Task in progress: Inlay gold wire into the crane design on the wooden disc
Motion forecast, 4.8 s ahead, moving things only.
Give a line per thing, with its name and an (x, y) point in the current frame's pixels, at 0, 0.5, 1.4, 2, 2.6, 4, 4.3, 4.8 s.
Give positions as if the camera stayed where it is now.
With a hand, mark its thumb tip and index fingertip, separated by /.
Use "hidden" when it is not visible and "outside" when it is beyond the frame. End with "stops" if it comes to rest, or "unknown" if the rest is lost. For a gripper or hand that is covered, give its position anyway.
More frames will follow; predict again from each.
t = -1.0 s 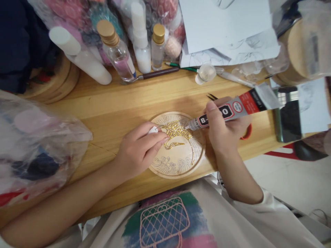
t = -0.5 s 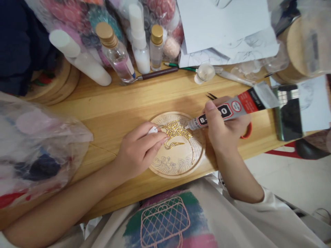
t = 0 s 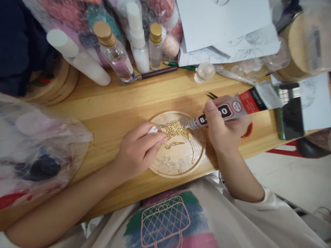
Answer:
B-7000 glue tube: (234, 107) (235, 109) (238, 112) (239, 112) (238, 111) (238, 110) (238, 111) (245, 105)
right hand: (207, 101)/(208, 121) (209, 101)/(208, 120) (211, 103)/(208, 118) (212, 103)/(208, 117) (211, 102)/(207, 116) (211, 102)/(207, 115) (212, 102)/(207, 116) (229, 92)/(223, 108)

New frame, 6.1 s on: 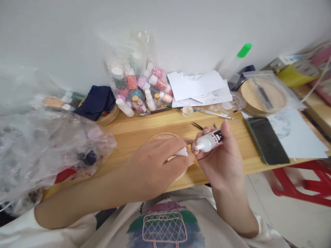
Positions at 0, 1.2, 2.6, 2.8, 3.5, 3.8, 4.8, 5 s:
B-7000 glue tube: (212, 140) (232, 143) (156, 123) stops
small white glue cap: (182, 152) (178, 150) hidden hidden (132, 128) stops
black tweezers: (198, 126) (198, 126) (198, 126) (198, 126) (204, 130) (193, 140) (239, 142) (239, 144)
left hand: (187, 158)/(184, 163) (178, 157)/(177, 161) (145, 129)/(146, 132) (150, 132)/(152, 136) (160, 139)/(165, 142) (176, 143)/(176, 146) (193, 139)/(201, 142) (194, 138)/(203, 143)
right hand: (227, 119)/(209, 132) (242, 127)/(217, 137) (219, 125)/(206, 129) (205, 133)/(199, 138) (202, 129)/(200, 129) (194, 142)/(189, 141) (224, 149)/(227, 137) (219, 150)/(226, 138)

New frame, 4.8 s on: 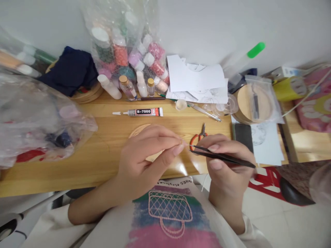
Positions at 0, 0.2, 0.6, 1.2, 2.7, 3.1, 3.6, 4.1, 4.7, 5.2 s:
black tweezers: (223, 156) (223, 158) (224, 159) (224, 162) (241, 191) (219, 187) (216, 184) (198, 164) (180, 134) (175, 137)
short piece of gold wire: (186, 144) (187, 146) (189, 146) (187, 145) (181, 141) (182, 144) (182, 143) (172, 137) (165, 131) (162, 133)
left hand: (180, 145)/(187, 150) (181, 144)/(188, 151) (184, 143)/(191, 151) (182, 144)/(190, 154) (175, 146)/(179, 145) (174, 145)/(177, 146) (175, 146)/(177, 147) (163, 143)/(165, 143) (147, 137)/(149, 139) (153, 146)/(155, 146)
right hand: (207, 160)/(213, 151) (202, 160)/(212, 153) (202, 162)/(213, 154) (203, 162)/(211, 154) (199, 172)/(212, 153) (191, 167)/(192, 151) (191, 166)/(193, 152) (183, 152)/(179, 147) (173, 135)/(169, 133) (169, 138)/(165, 135)

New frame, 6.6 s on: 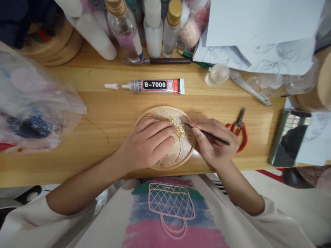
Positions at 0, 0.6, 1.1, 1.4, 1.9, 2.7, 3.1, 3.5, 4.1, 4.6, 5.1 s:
black tweezers: (207, 134) (204, 138) (203, 138) (203, 138) (205, 142) (202, 142) (205, 139) (205, 138) (205, 138) (236, 136) (203, 140)
left hand: (171, 142)/(172, 141) (173, 141)/(172, 142) (174, 142)/(173, 142) (173, 143)/(173, 142) (173, 142)/(172, 141) (172, 142)/(172, 142) (172, 142)/(172, 141) (173, 142)/(173, 142) (171, 139)/(172, 139) (167, 139)/(165, 139) (167, 143)/(165, 142)
right hand: (192, 130)/(189, 128) (188, 133)/(186, 132) (189, 133)/(187, 133) (188, 133)/(187, 133) (190, 135)/(189, 135) (187, 138)/(184, 135) (190, 135)/(188, 133) (191, 134)/(187, 133) (191, 133)/(188, 131) (217, 128)/(220, 120) (189, 134)/(190, 130)

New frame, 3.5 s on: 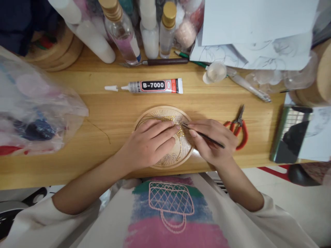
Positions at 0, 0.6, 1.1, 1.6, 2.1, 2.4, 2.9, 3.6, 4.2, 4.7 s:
black tweezers: (204, 136) (204, 136) (234, 133) (203, 138) stops
left hand: (173, 141)/(173, 141) (171, 138)/(172, 138) (167, 138)/(165, 138) (167, 142)/(165, 141) stops
right hand: (190, 132)/(186, 131) (191, 132)/(187, 130) (215, 125)/(219, 117) (189, 132)/(189, 128) stops

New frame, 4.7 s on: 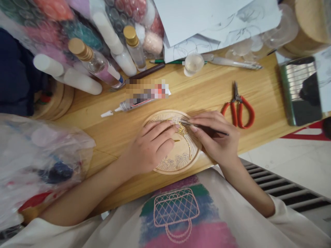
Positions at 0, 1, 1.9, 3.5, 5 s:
black tweezers: (205, 127) (209, 126) (217, 122) (232, 138) (211, 105)
left hand: (172, 143)/(171, 145) (171, 142)/(170, 144) (168, 142)/(171, 144) (124, 202)/(123, 195) (127, 222)/(131, 214)
right hand: (191, 127)/(186, 123) (193, 126)/(191, 120) (200, 121)/(199, 115) (219, 144)/(213, 130) (209, 110)/(207, 113)

